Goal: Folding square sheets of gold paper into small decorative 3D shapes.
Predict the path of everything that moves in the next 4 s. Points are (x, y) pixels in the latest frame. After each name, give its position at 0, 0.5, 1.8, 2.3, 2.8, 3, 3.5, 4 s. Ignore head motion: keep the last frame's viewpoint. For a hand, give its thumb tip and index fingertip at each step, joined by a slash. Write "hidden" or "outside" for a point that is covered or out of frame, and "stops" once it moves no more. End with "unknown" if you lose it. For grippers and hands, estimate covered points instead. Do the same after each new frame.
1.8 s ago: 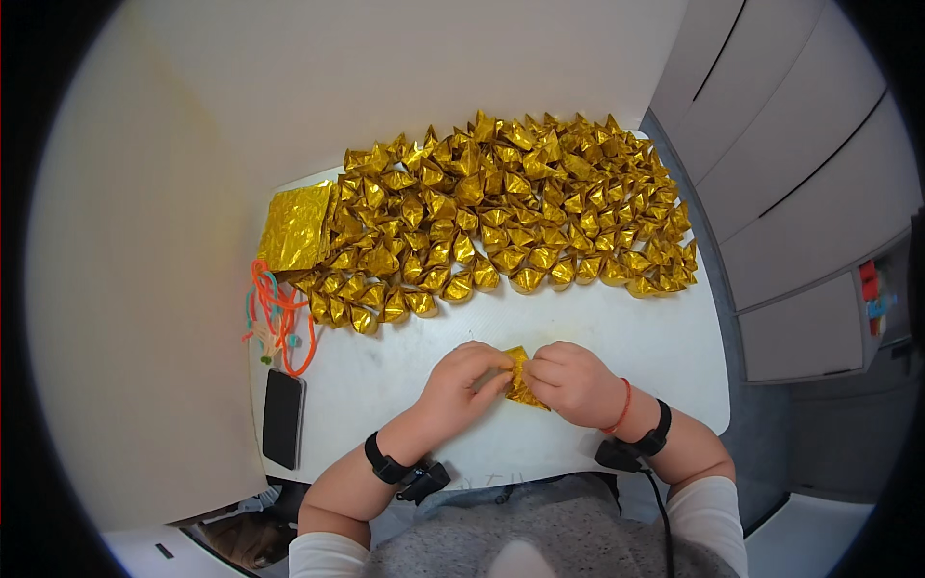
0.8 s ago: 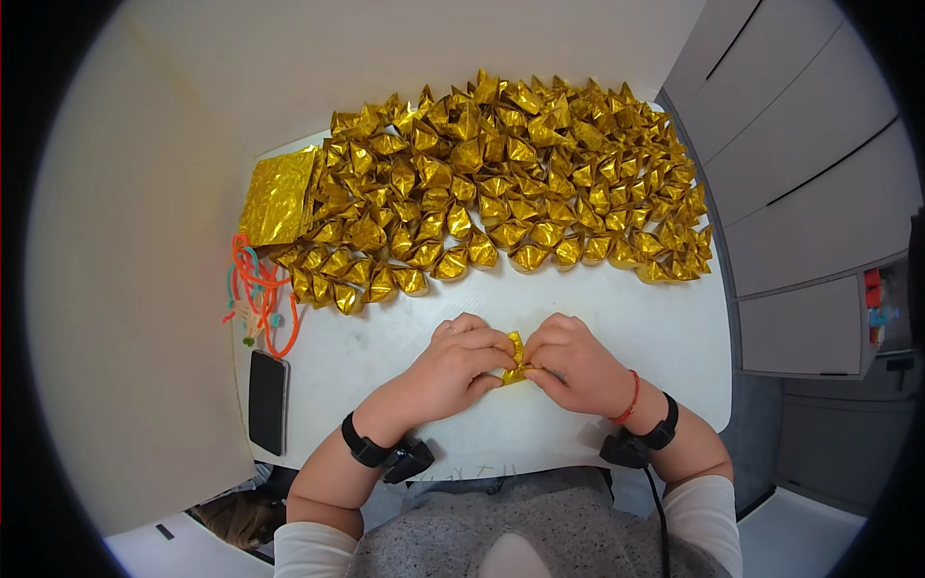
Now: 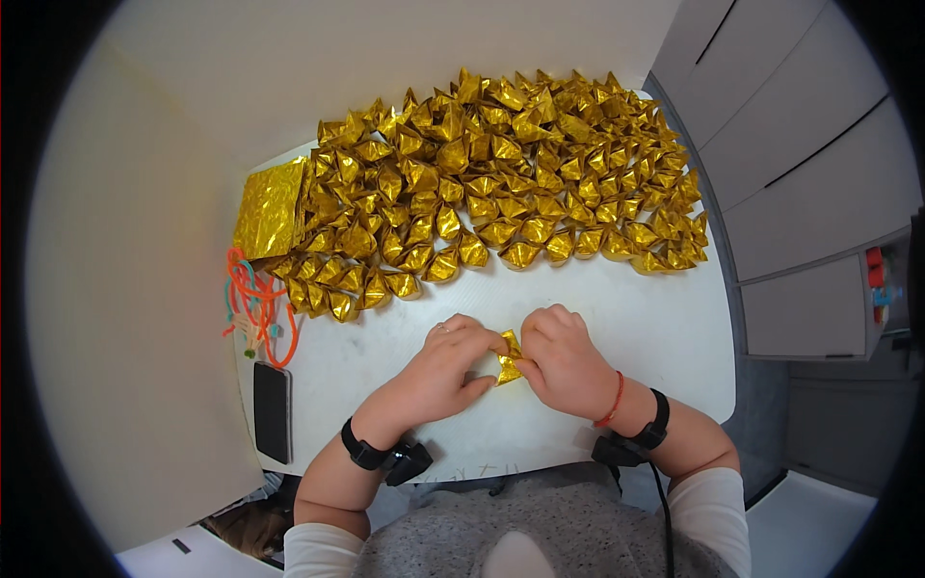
gold foil paper ingot: (510, 358) (503, 356) (492, 341) (493, 340) (506, 337) (500, 343) (494, 353) (496, 354)
left hand: (489, 382)/(505, 352) (506, 361)/(493, 336) (473, 332)/(472, 302) (475, 331)/(475, 301) (487, 327)/(503, 319) (484, 327)/(495, 327) (483, 330)/(481, 338) (487, 334)/(489, 341)
right hand: (524, 365)/(525, 354) (523, 360)/(535, 347) (506, 349)/(524, 353) (506, 352)/(518, 360) (520, 340)/(508, 319) (514, 344)/(502, 331) (519, 351)/(520, 352) (517, 352)/(521, 352)

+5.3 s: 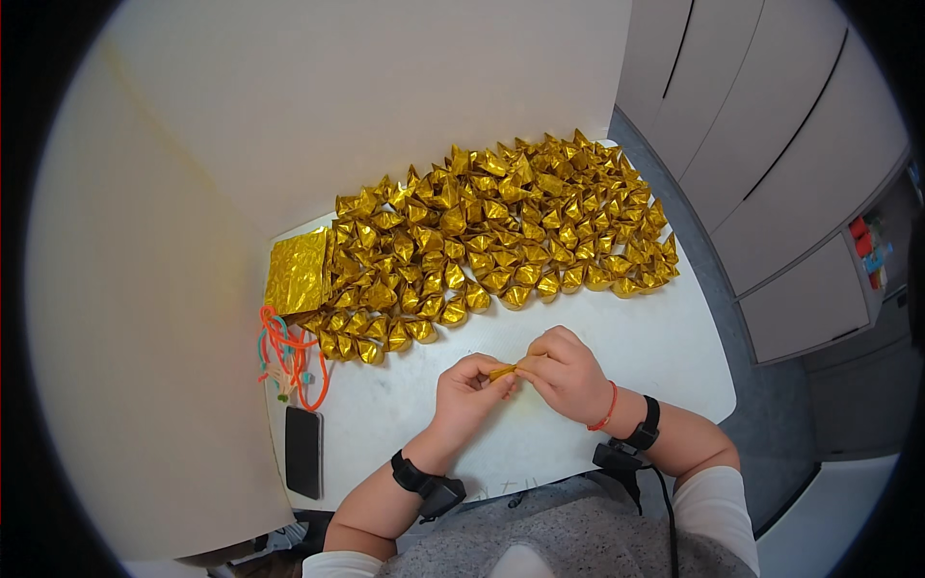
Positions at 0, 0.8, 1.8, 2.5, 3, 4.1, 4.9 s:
gold foil paper ingot: (504, 371) (516, 391) (520, 392) (519, 375) (520, 377) (516, 364) (513, 189)
left hand: (512, 378)/(511, 371) (507, 381)/(511, 383) (503, 375)/(516, 381) (499, 362)/(510, 372) (494, 364)/(508, 378) (496, 357)/(506, 373) (457, 328)/(467, 323)
right hand: (529, 374)/(525, 367) (522, 386)/(524, 385) (527, 373)/(517, 384) (533, 353)/(523, 360) (532, 357)/(520, 368) (534, 356)/(520, 361) (529, 189)/(532, 185)

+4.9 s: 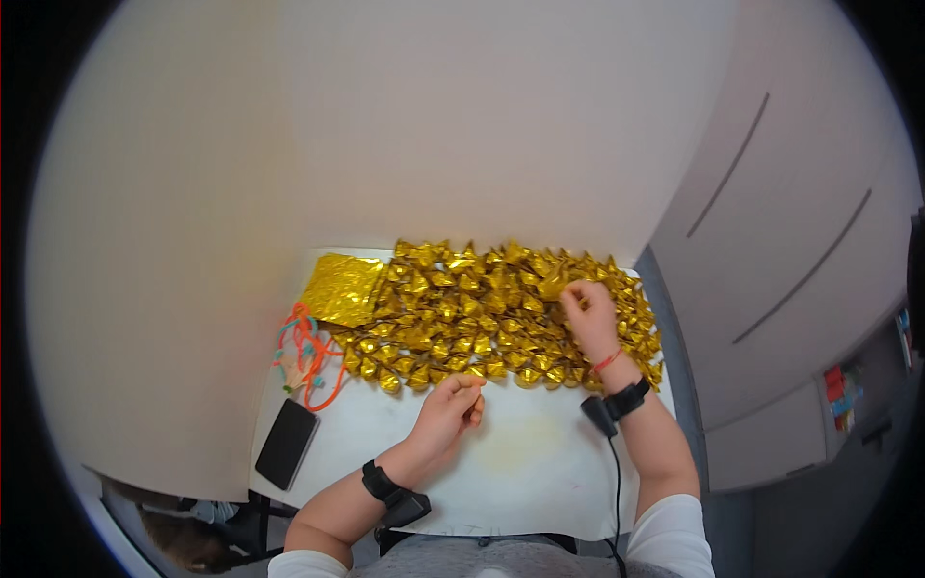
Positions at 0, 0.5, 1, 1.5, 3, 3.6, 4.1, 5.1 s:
gold foil paper ingot: (554, 290) (558, 259) hidden hidden hidden hidden hidden hidden
gold foil paper sheet: (341, 289) (341, 289) (344, 272) (337, 271) (520, 419) (523, 423) (524, 442) (521, 441)
left hand: (476, 386)/(484, 385) (364, 301)/(359, 300) (363, 298)/(349, 292) (348, 287)/(341, 290) (480, 385)/(485, 376) (483, 407)/(476, 404) (507, 444)/(513, 432) (509, 458)/(519, 441)
right hand: (566, 295)/(569, 293) (563, 263)/(565, 256) (541, 323)/(547, 298) (545, 374)/(550, 352) (539, 429)/(533, 416) (555, 417)/(545, 400) (537, 444)/(535, 416) (559, 451)/(538, 447)

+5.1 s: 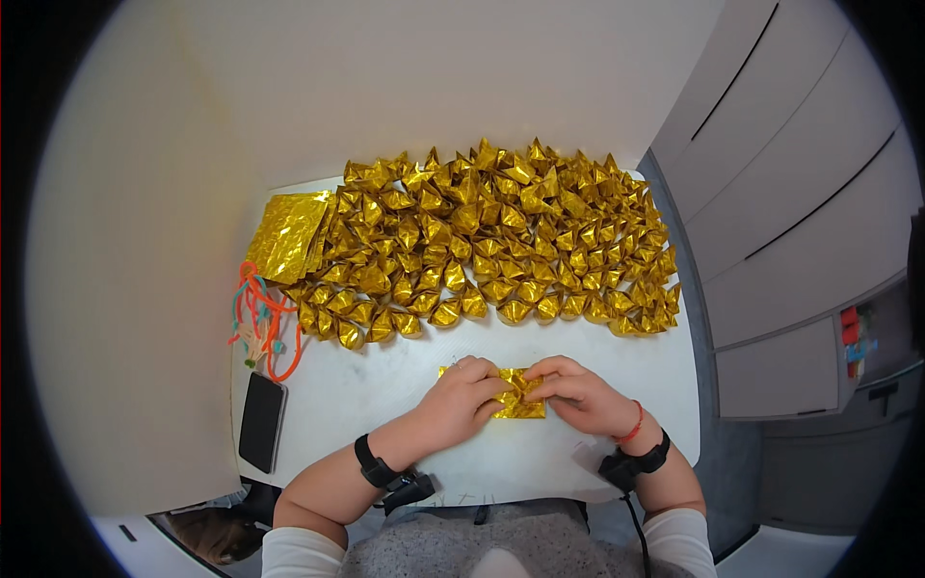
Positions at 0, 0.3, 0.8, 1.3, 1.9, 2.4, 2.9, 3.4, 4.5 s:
left hand: (499, 409)/(509, 389) (501, 413)/(507, 399) (499, 422)/(506, 406) (498, 425)/(514, 408) (500, 424)/(515, 408) (499, 423)/(515, 408) (498, 422)/(511, 410) (506, 419)/(510, 408) (510, 425)/(511, 391)
right hand: (556, 400)/(530, 400) (538, 411)/(531, 406) (519, 396)/(532, 383) (531, 390)/(540, 377) (532, 389)/(540, 376) (531, 389)/(538, 377) (540, 390)/(558, 367) (546, 388)/(559, 375) (532, 391)/(544, 377)

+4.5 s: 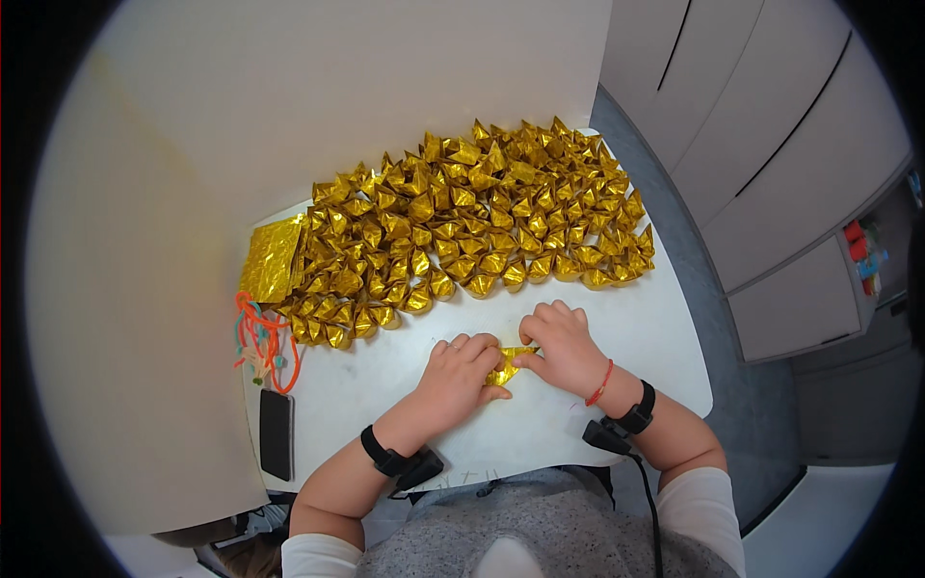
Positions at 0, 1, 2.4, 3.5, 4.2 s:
left hand: (504, 399)/(497, 365) (472, 385)/(482, 371) (486, 372)/(495, 357) (496, 386)/(508, 358) (484, 390)/(490, 367)
right hand: (520, 362)/(529, 345) (514, 365)/(506, 345) (523, 348)/(521, 340) (526, 372)/(522, 366) (509, 361)/(516, 348)

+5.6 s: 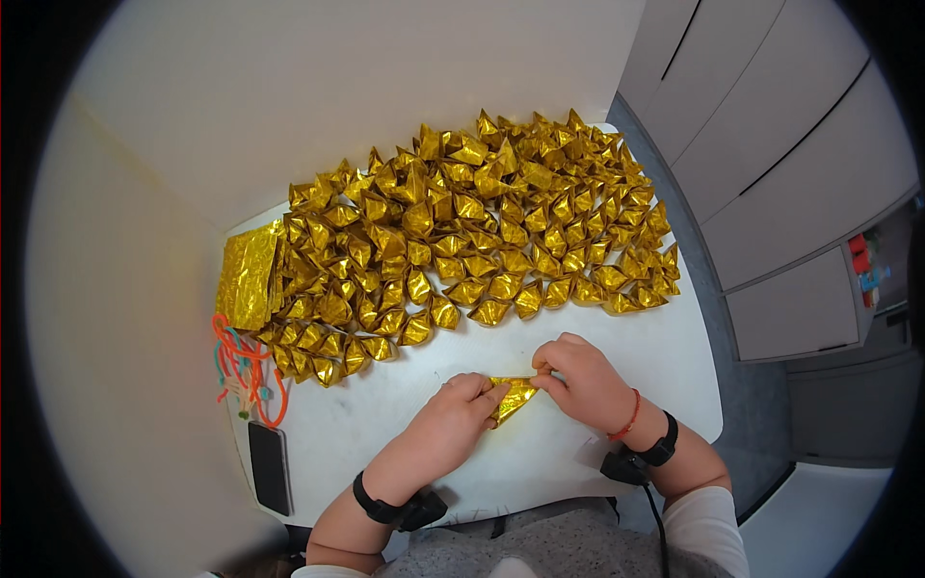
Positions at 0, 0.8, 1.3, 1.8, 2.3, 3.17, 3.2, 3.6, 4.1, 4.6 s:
gold foil paper sheet: (510, 397) (510, 398) (511, 398) (515, 395) (512, 392) (524, 375) (524, 375) (513, 390) (499, 396) (495, 390)
left hand: (490, 426)/(508, 389) (491, 425)/(509, 392) (490, 426)/(509, 392) (491, 425)/(509, 390) (492, 415)/(511, 384) (527, 401)/(505, 367) (526, 402)/(505, 368) (513, 420)/(506, 375) (511, 428)/(504, 381) (483, 405)/(468, 382)
right hand: (537, 385)/(542, 370) (539, 384)/(546, 373) (538, 386)/(543, 376) (553, 375)/(562, 357) (538, 376)/(542, 366) (521, 383)/(526, 368) stops

